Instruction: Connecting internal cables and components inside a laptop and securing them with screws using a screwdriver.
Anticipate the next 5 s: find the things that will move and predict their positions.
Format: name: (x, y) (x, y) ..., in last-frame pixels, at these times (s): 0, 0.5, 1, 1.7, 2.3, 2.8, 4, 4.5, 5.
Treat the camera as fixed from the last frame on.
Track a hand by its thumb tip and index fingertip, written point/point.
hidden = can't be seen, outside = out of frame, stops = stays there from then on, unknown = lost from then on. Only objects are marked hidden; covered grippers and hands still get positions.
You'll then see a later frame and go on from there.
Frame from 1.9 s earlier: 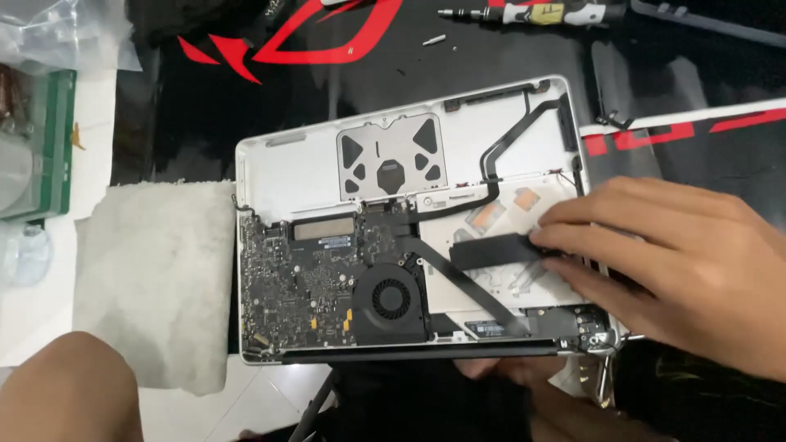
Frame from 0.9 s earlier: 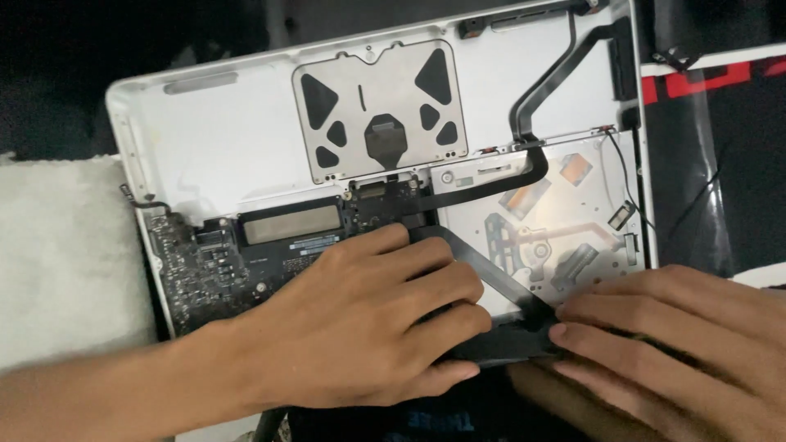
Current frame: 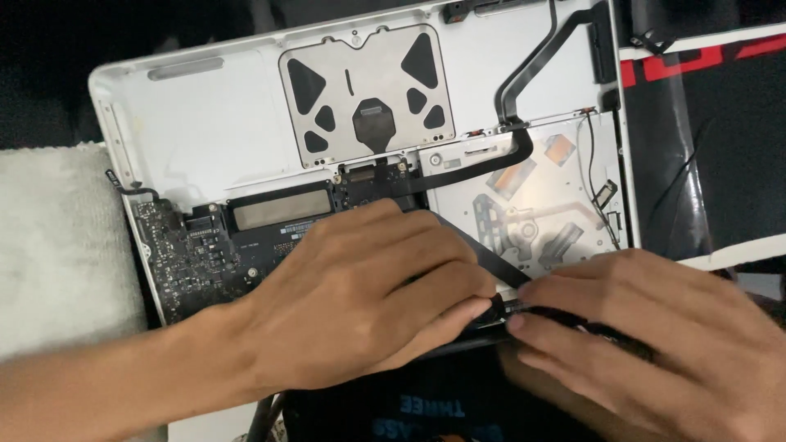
black laptop speaker with wire: (504, 312) (561, 322) (644, 109) (502, 241) (527, 229) (531, 284) (525, 274) (542, 277) (494, 99)
black flat ribbon cable: (494, 262) (509, 280) (466, 241) (489, 260) (508, 243) (613, 258) (538, 270) (546, 284) (578, 302)
left hand: (477, 291)/(472, 282) (462, 281)/(511, 255) (508, 314)/(499, 301) (551, 327)/(530, 335) (562, 315)/(537, 332) (496, 315)/(515, 316) (513, 327)/(522, 293) (518, 341)/(545, 310) (566, 399)/(610, 325)
right hand: (529, 375)/(519, 333) (579, 411)/(605, 314) (739, 155)/(750, 83) (586, 294)/(559, 273) (604, 341)/(567, 293) (596, 350)/(591, 323) (636, 352)/(623, 265) (584, 336)/(569, 285) (576, 153)/(596, 131)

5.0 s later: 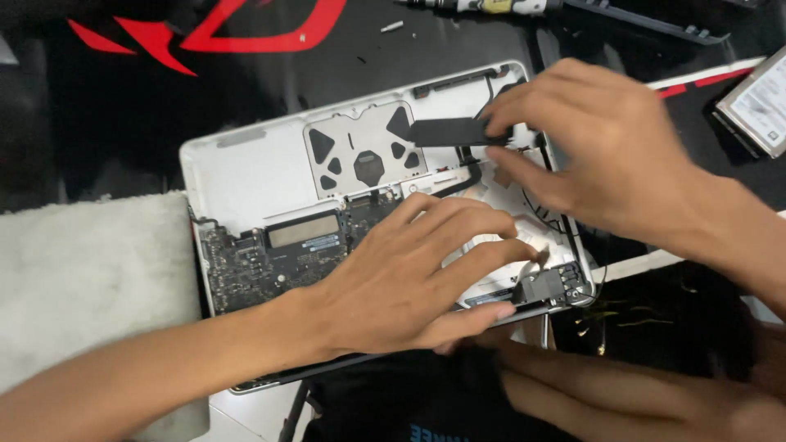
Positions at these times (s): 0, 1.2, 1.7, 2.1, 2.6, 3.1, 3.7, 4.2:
black laptop speaker with wire: (457, 131) (504, 134) stops
black flat ribbon cable: (531, 264) hidden hidden hidden hidden hidden (552, 278) (539, 294)
black cloth: hidden (717, 370) (717, 370) (653, 355) (674, 348) outside hidden hidden
left hand: (508, 306)/(527, 246) (394, 228)/(407, 228) (550, 285)/(556, 289) (510, 274)/(528, 272) (558, 274)/(546, 277) (541, 289)/(568, 266) (553, 317)/(547, 263) (521, 291)/(527, 262)
right hand: (500, 148)/(503, 129) (655, 346)/(643, 361) (611, 344)/(609, 347) (597, 337)/(618, 324) (628, 352)/(626, 352) outside (640, 399)/(606, 374) (586, 387)/(579, 377)

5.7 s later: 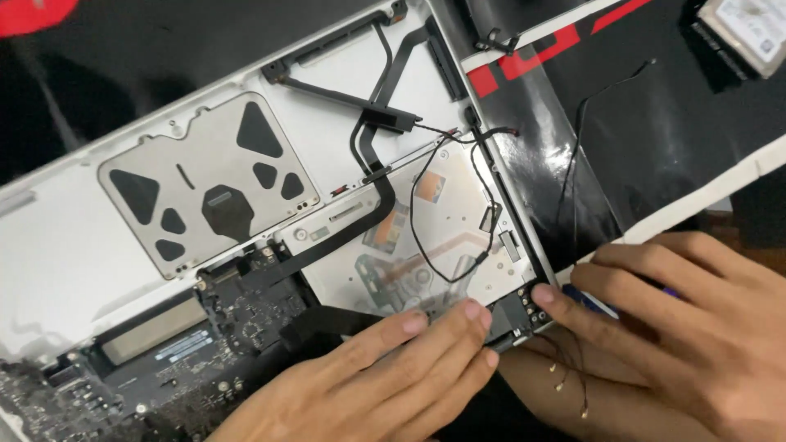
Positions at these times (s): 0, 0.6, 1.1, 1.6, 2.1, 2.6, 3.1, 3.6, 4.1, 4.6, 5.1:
black laptop speaker with wire: (356, 104) (356, 104) (356, 104) (356, 104) (356, 104) (356, 104) (361, 116) (456, 262) outside (207, 380) outside
black flat ribbon cable: (344, 322) (356, 302) (351, 303) (356, 349) (351, 430) stops
left hand: (420, 392)/(491, 344) (428, 376)/(506, 341) (431, 382)/(506, 340) (414, 408)/(507, 363) outside/(516, 431) (442, 441)/(513, 415) outside/(494, 418) outside unknown
right hand: (582, 360)/(541, 298) (547, 350)/(540, 303) (572, 356)/(528, 330) (547, 350)/(558, 325) (739, 277)/(724, 239) unknown

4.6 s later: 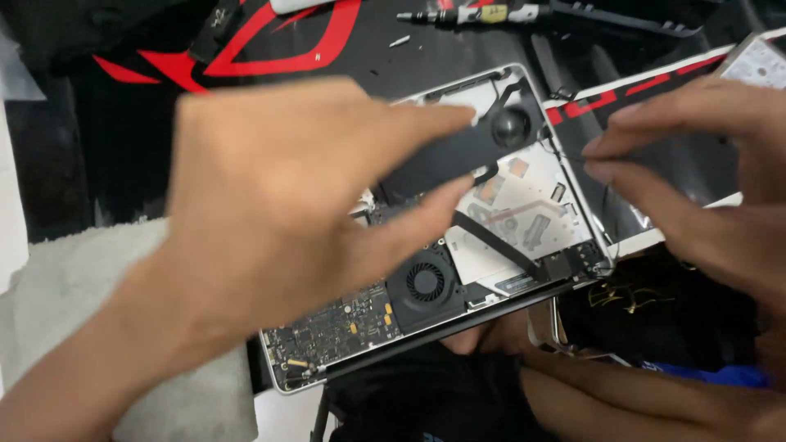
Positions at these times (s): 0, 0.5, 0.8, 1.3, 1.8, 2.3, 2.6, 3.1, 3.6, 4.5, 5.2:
black laptop speaker with wire: (454, 150) (268, 74) (295, 52) (407, 145) (516, 41) (551, 79) (542, 127) (494, 215) (492, 252) (497, 264) (505, 280)
black flat ribbon cable: (494, 242) (494, 242) (494, 242) (494, 242) (494, 242) (494, 242) (494, 242) (494, 242) (494, 242) (552, 246) (567, 223)
left hand: (444, 175)/(460, 123) (395, 158)/(377, 90) (275, 89)/(252, 50) (428, 179)/(372, 91) (447, 186)/(427, 152) (391, 172)/(409, 150) (386, 173)/(413, 154) (381, 176)/(399, 177) (387, 248)/(403, 241) (436, 277)/(450, 262) (459, 290)/(458, 286)
right hand: (602, 178)/(631, 108) (587, 114)/(564, 95) (540, 146)/(521, 115) (487, 116)/(466, 56) (511, 82)/(506, 34) (532, 139)/(516, 98) (535, 172)/(529, 134) (503, 223)/(483, 207) (505, 247)/(484, 246) (527, 300)/(518, 262) (554, 279)/(545, 261)

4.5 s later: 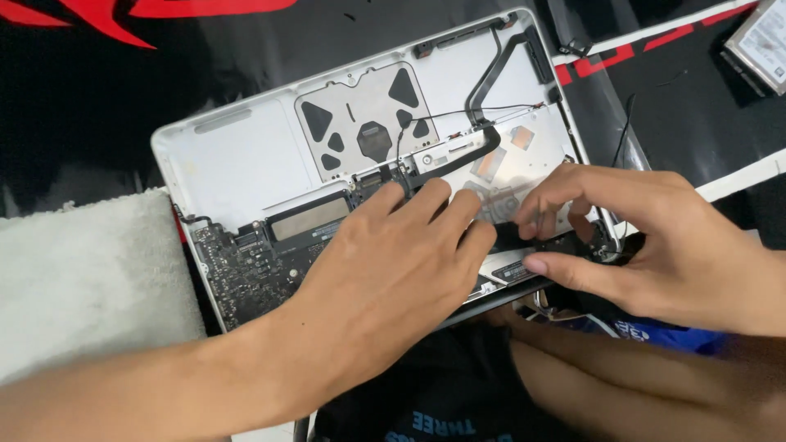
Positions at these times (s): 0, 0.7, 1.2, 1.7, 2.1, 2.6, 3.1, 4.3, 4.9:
black laptop speaker with wire: (506, 238) (512, 254) (509, 257) (508, 257) (502, 258) (495, 264) (497, 262) (506, 259) (497, 260)
black flat ribbon cable: (587, 227) (593, 189) (598, 189) (597, 188) (602, 193) (605, 195) (604, 196) (585, 215) (486, 223)
left hand: (437, 256)/(454, 240) (462, 270)/(461, 265) (465, 272)/(468, 259) (455, 278)/(459, 272) (442, 282)/(447, 268) (426, 292)/(432, 267) (437, 291)/(448, 272) (440, 287)/(445, 287) (449, 281)/(457, 274)
right hand: (540, 279)/(531, 237) (568, 253)/(558, 232) (574, 249)/(558, 228) (573, 248)/(560, 230) (578, 251)/(568, 219) (583, 251)/(570, 220) (577, 251)/(564, 226) (572, 273)/(563, 217) (550, 336)/(530, 302)

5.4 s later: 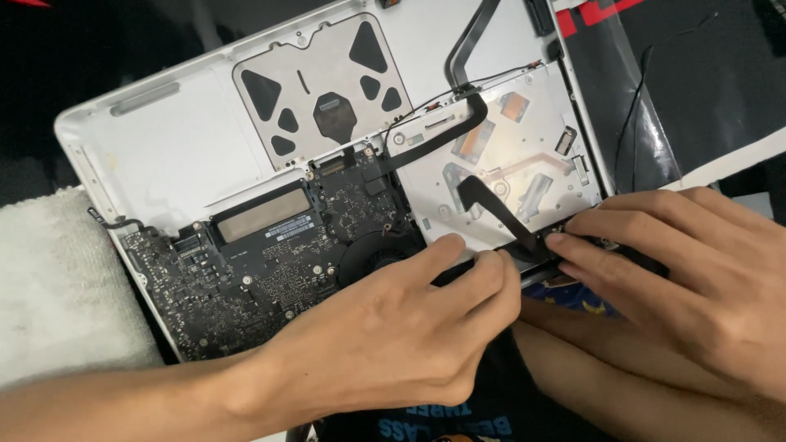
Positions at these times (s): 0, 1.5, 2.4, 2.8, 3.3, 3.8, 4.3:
black laptop speaker with wire: (491, 260) (499, 263) (498, 265) (492, 264) (459, 278) (452, 279) (452, 279)
black flat ribbon cable: (499, 211) (499, 211) (516, 203) (520, 196) (461, 162) stops
left hand: (447, 293)/(461, 285) (476, 329)/(517, 302) (462, 359)/(478, 328) (451, 352)/(466, 309) (451, 351)/(452, 311) (450, 339)/(453, 307) (394, 345)/(443, 310)
right hand: (562, 347)/(549, 273) (593, 313)/(559, 260) (535, 339)/(486, 278) (519, 343)/(487, 285) (475, 308)/(425, 246) (414, 246)/(387, 232) (433, 237)/(393, 230)

